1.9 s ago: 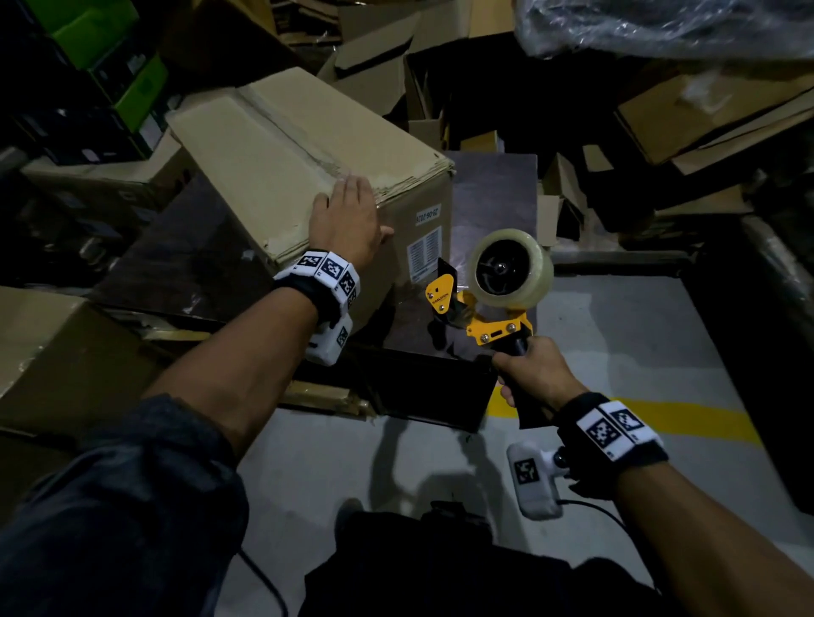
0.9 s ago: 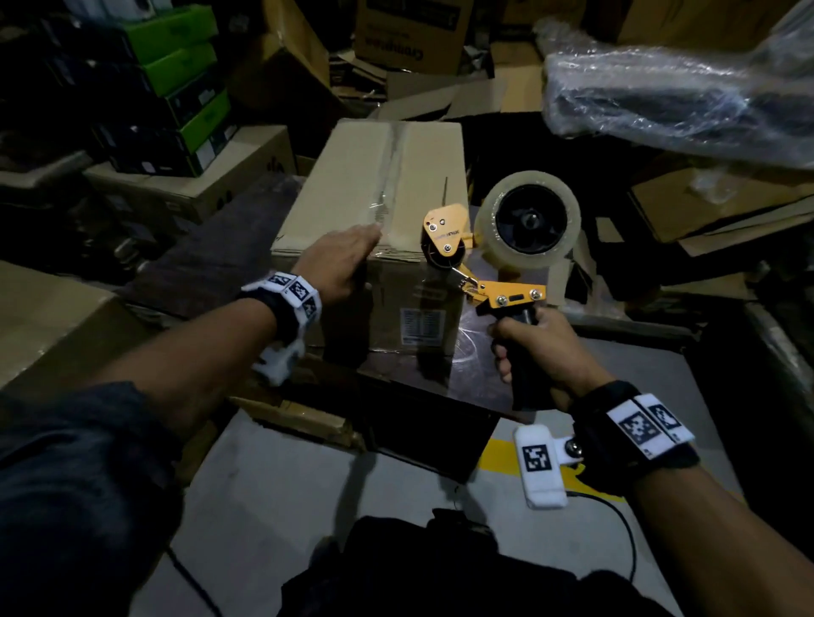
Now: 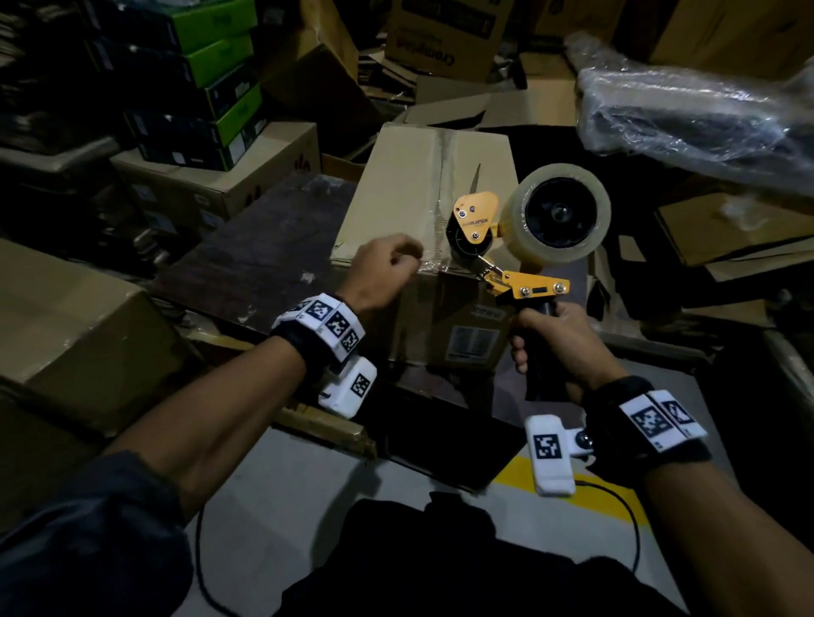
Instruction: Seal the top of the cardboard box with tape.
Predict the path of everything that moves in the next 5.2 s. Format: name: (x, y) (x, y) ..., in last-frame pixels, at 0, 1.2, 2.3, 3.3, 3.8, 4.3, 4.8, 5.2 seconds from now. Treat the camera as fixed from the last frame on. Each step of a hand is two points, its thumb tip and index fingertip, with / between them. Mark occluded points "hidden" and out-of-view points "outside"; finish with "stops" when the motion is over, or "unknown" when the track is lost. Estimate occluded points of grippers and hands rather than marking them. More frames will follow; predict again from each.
long brown cardboard box: (430, 229) (430, 229) (430, 229) (430, 229) (448, 232) (427, 188) (433, 191) (451, 192)
yellow tape dispenser with clear tape roll: (524, 258) (410, 241) (448, 228) (448, 239) (424, 222) (373, 181) (477, 195) (501, 210)
left hand: (417, 264)/(425, 250) (347, 261)/(347, 258) (312, 256)/(320, 278) (331, 269)/(330, 261) (325, 235)/(333, 244) (305, 225)/(291, 222) (295, 203)/(300, 213) (297, 201)/(306, 214)
right hand: (514, 321)/(515, 326) (427, 294)/(432, 289) (469, 281)/(476, 278) (465, 290)/(473, 290) (441, 275)/(455, 271) (405, 218)/(419, 209) (513, 233)/(521, 230) (542, 245)/(548, 251)

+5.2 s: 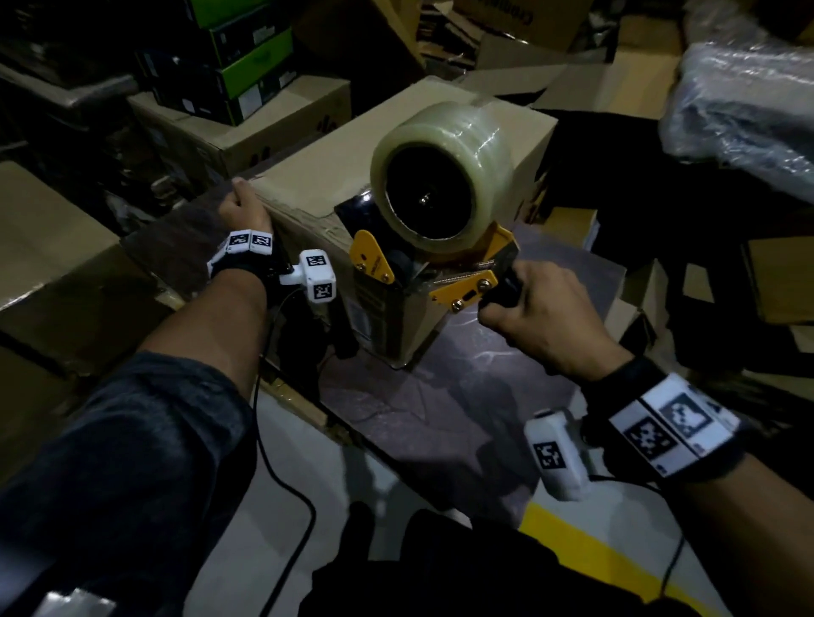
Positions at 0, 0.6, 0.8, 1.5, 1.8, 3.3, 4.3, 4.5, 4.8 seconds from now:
long brown cardboard box: (397, 201) (406, 201) (407, 203) (410, 205) (417, 211) (415, 201) (406, 202) stops
yellow tape dispenser with clear tape roll: (439, 242) (485, 275) (502, 280) (478, 306) (475, 305) (465, 303) (492, 363) (493, 369) (498, 362)
left hand: (235, 180)/(254, 195) (233, 178)/(246, 192) (234, 178)/(246, 192) (276, 193)/(237, 195) (335, 226)/(287, 228) (350, 228)/(290, 224) (363, 238)/(337, 203) (388, 273)/(370, 231) (394, 269)/(370, 232)
right hand: (480, 303)/(497, 308) (534, 339)/(551, 341) (546, 347)/(568, 348) (509, 365)/(526, 367) (501, 370)/(513, 369) (487, 367)/(498, 365) (484, 414)/(490, 420) (485, 420)/(492, 424) (487, 413)/(495, 419)

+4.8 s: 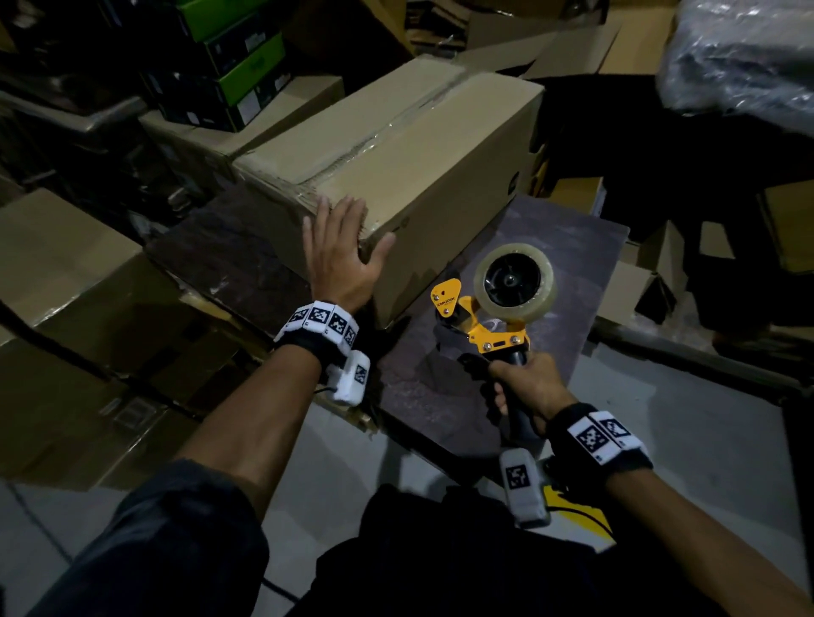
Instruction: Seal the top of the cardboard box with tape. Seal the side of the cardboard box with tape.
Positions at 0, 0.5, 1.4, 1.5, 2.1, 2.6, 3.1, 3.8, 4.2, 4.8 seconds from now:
long brown cardboard box: (392, 176) (392, 176) (343, 152) (336, 153) (304, 159) (302, 155) (314, 164) (361, 170) (399, 162) (367, 159)
yellow tape dispenser with clear tape roll: (496, 321) (533, 320) (532, 306) stops
left hand: (388, 240)/(362, 208) (360, 232)/(357, 211) (321, 217)/(311, 197) (315, 216)/(307, 195) (181, 182)/(150, 172) (307, 161)/(248, 186) (328, 171)/(273, 189) (324, 182)/(284, 186) (358, 165)/(328, 157) (316, 210)/(296, 187)
right hand: (490, 371)/(497, 375) (508, 354)/(507, 359) (519, 308)/(550, 317) (504, 269)/(540, 274) (449, 130)/(490, 122) (395, 179)/(425, 164) (428, 110)/(448, 101) (457, 143)/(490, 133) (478, 165)/(513, 158) (418, 190)/(453, 171)

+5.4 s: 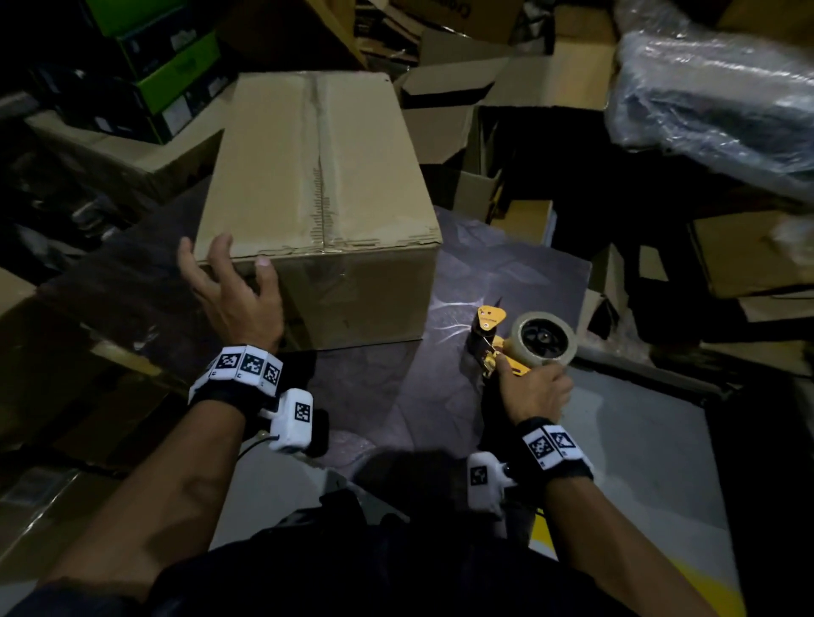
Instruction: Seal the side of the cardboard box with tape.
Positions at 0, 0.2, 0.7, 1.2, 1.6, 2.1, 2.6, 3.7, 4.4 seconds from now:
yellow tape dispenser with clear tape roll: (519, 352) (516, 356) (510, 348) (521, 276) (426, 249) (390, 235) (312, 229) (334, 208) (335, 213)
left hand: (261, 258)/(232, 240) (263, 258)/(233, 240) (260, 266)/(233, 241) (295, 255)/(304, 274) (308, 208)/(331, 262) (271, 245)/(289, 253) (217, 260)/(227, 275) (190, 256)/(205, 287) (203, 274)/(203, 253)
right hand: (502, 357)/(549, 369) (474, 382)/(515, 403) (470, 391)/(468, 391) (447, 342)/(452, 346) (376, 330)/(391, 326) (362, 321)/(370, 310) (343, 310)/(347, 295) (368, 283)/(365, 263) (366, 288)/(364, 265)

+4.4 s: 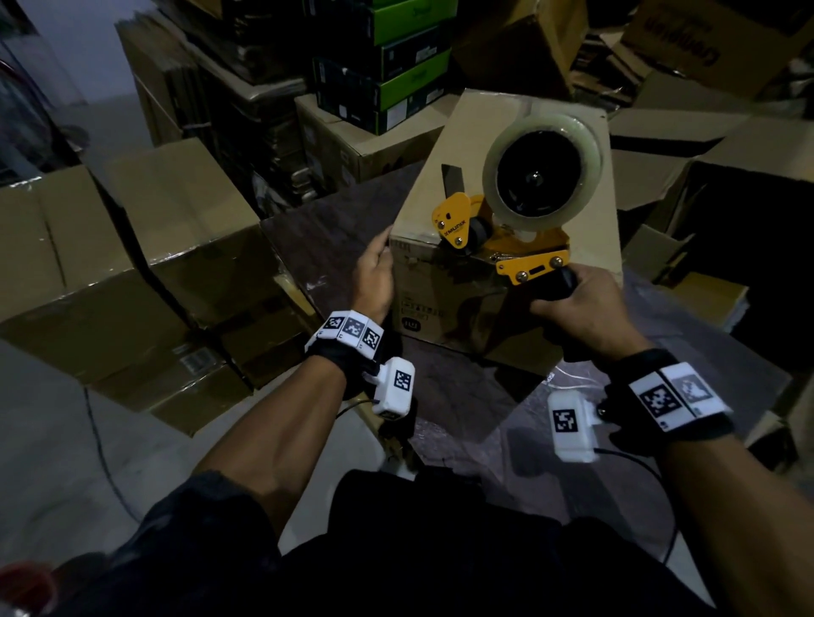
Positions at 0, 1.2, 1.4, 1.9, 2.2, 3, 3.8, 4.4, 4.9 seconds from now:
long brown cardboard box: (509, 229) (509, 228) (509, 225) (512, 223) (524, 224) (525, 217) (530, 215) (518, 215) (512, 206)
yellow tape dispenser with clear tape roll: (524, 229) (517, 224) (516, 218) (509, 190) (522, 208) (682, 234) (722, 273) (647, 300) (599, 297)
left hand: (390, 247)/(394, 230) (386, 211)/(396, 215) (395, 213)/(405, 218) (399, 214)/(404, 222) (407, 218)/(428, 233) (400, 218)/(412, 233) (398, 218)/(416, 234) (458, 223)/(404, 235) (486, 256)/(436, 252)
right hand: (527, 307)/(537, 285) (527, 303)/(531, 287) (535, 299)/(541, 290) (560, 263)/(567, 248) (567, 282)/(572, 264) (733, 310)/(729, 294) (754, 345)/(770, 337) (664, 373)/(673, 365) (602, 376)/(618, 368)

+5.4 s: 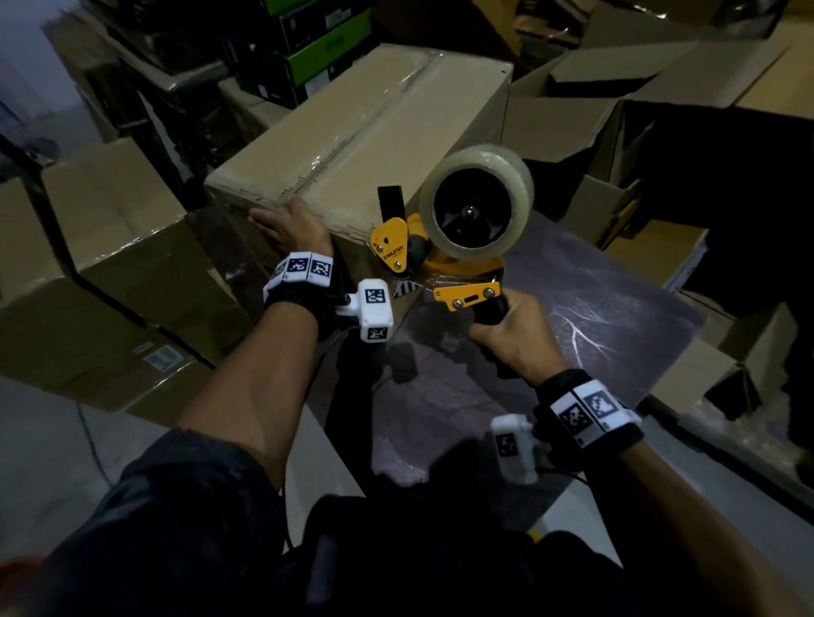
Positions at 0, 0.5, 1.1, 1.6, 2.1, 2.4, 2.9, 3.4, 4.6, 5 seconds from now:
long brown cardboard box: (366, 172) (366, 174) (353, 185) (353, 185) (353, 185) (353, 185) (348, 182) (320, 170) (296, 153) (303, 154)
yellow tape dispenser with clear tape roll: (455, 257) (453, 267) (515, 354) (517, 359) (516, 359) (516, 358) (510, 352) (510, 352) (510, 352) hidden
left hand: (293, 198)/(254, 217) (291, 196)/(253, 214) (343, 201)/(303, 170) (383, 249)/(378, 210) (393, 244)/(383, 212) (380, 243)/(375, 206) (363, 250)/(366, 204) (333, 234)/(338, 189) (239, 145)/(247, 143) (254, 109)/(266, 124)
right hand: (469, 330)/(477, 320) (497, 329)/(513, 321) (505, 427)/(510, 420) (490, 417)/(495, 418) (491, 406)/(502, 407) (516, 390)/(520, 398) (493, 322)/(492, 336) (407, 211)/(411, 236) (400, 199)/(384, 213) (405, 173)/(396, 176)

